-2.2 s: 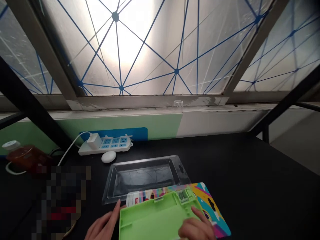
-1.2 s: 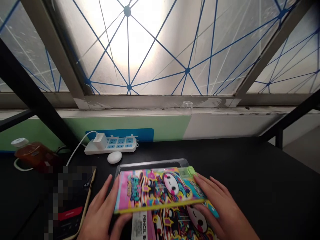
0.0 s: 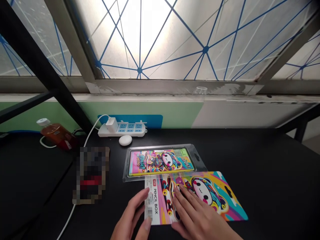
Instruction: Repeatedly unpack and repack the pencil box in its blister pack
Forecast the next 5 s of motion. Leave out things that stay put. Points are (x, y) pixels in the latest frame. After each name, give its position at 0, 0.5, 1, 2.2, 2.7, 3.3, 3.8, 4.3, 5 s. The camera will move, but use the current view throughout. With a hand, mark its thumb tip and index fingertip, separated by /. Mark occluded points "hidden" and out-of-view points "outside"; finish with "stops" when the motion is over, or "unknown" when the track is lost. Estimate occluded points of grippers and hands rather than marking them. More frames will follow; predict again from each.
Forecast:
green cartoon pencil box: (160, 161) (160, 161) (160, 161) (140, 165) (144, 167) (153, 170) (152, 171) (151, 170) (149, 169)
colorful printed backing card: (193, 197) (198, 193) (194, 171) (191, 165) (193, 167) (214, 173) (221, 174) (226, 178) (206, 169)
clear plastic blister tray: (164, 162) (164, 162) (164, 162) (157, 152) (157, 153) (154, 171) (154, 172) (153, 172) (151, 170)
right hand: (173, 218)/(170, 198) (182, 224)/(174, 201) (188, 201)/(174, 179) (158, 188)/(155, 168) (167, 178)/(162, 166) (199, 195)/(190, 168) (211, 177)/(194, 168) (212, 176)/(195, 166) (199, 172)/(184, 162)

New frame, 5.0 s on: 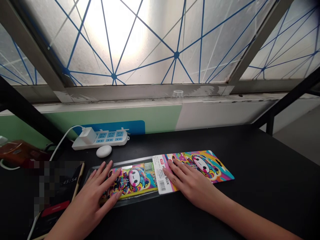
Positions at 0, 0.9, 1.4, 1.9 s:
green cartoon pencil box: (129, 181) (131, 179) (133, 179) (120, 187)
colorful printed backing card: (193, 171) (188, 157) (190, 163) (170, 171)
clear plastic blister tray: (131, 182) (133, 180) (135, 180) (120, 190)
right hand: (179, 178)/(165, 169) (184, 167)/(170, 160) (181, 172)/(167, 163) (152, 206)/(141, 176)

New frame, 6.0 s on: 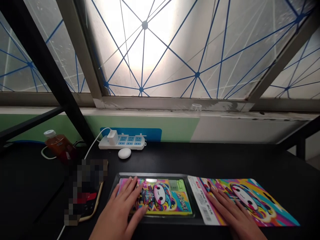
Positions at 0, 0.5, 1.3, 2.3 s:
green cartoon pencil box: (155, 197) (158, 178) (157, 182) (166, 237)
colorful printed backing card: (240, 201) (217, 208) (165, 224) (228, 220)
clear plastic blister tray: (158, 198) (162, 178) (158, 182) (159, 191)
left hand: (140, 205)/(142, 185) (151, 187)/(150, 171) (133, 214)/(126, 181) outside/(113, 208)

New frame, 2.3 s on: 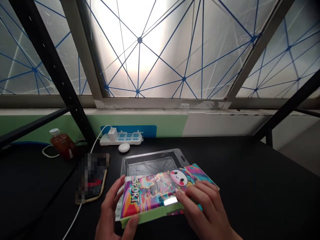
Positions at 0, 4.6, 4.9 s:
green cartoon pencil box: (161, 194) (163, 181) (152, 162)
left hand: (128, 210)/(120, 181) (138, 192)/(127, 169) (126, 171)/(127, 159)
right hand: (188, 198)/(177, 193) (194, 188)/(193, 168) (171, 168)/(169, 156)

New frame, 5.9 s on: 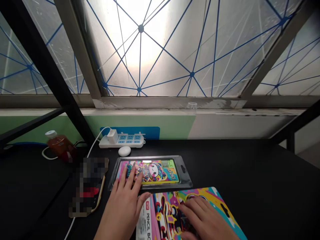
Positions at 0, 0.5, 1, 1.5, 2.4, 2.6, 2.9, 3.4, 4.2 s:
green cartoon pencil box: (147, 172) (145, 174) (144, 184) (146, 183) (150, 182) hidden hidden hidden (165, 193)
colorful printed backing card: (187, 217) (198, 220) (221, 190) (217, 179) (197, 183) (199, 184) (176, 191) (171, 189) (170, 204)
clear plastic blister tray: (151, 173) (149, 175) (149, 181) (150, 180) (153, 179) hidden hidden hidden (167, 204)
left hand: (145, 189)/(144, 171) (153, 191)/(157, 173) (145, 199)/(155, 188) unknown
right hand: (176, 228)/(176, 202) (178, 200)/(185, 200) (199, 169)/(209, 178) (197, 161)/(204, 168) (192, 176)/(189, 170) (195, 203)/(191, 184) (160, 228)/(160, 192) (207, 184)/(209, 176) (207, 198)/(212, 201)

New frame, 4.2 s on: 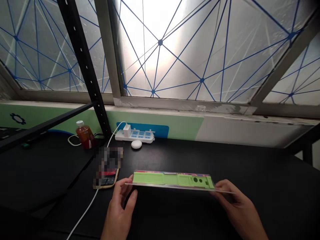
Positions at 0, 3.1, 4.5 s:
green cartoon pencil box: (173, 180) hidden (169, 162)
colorful printed backing card: (178, 187) (208, 183) hidden
clear plastic blister tray: (176, 182) hidden (171, 162)
right hand: (212, 190)/(216, 194) (186, 198)/(184, 175) unknown

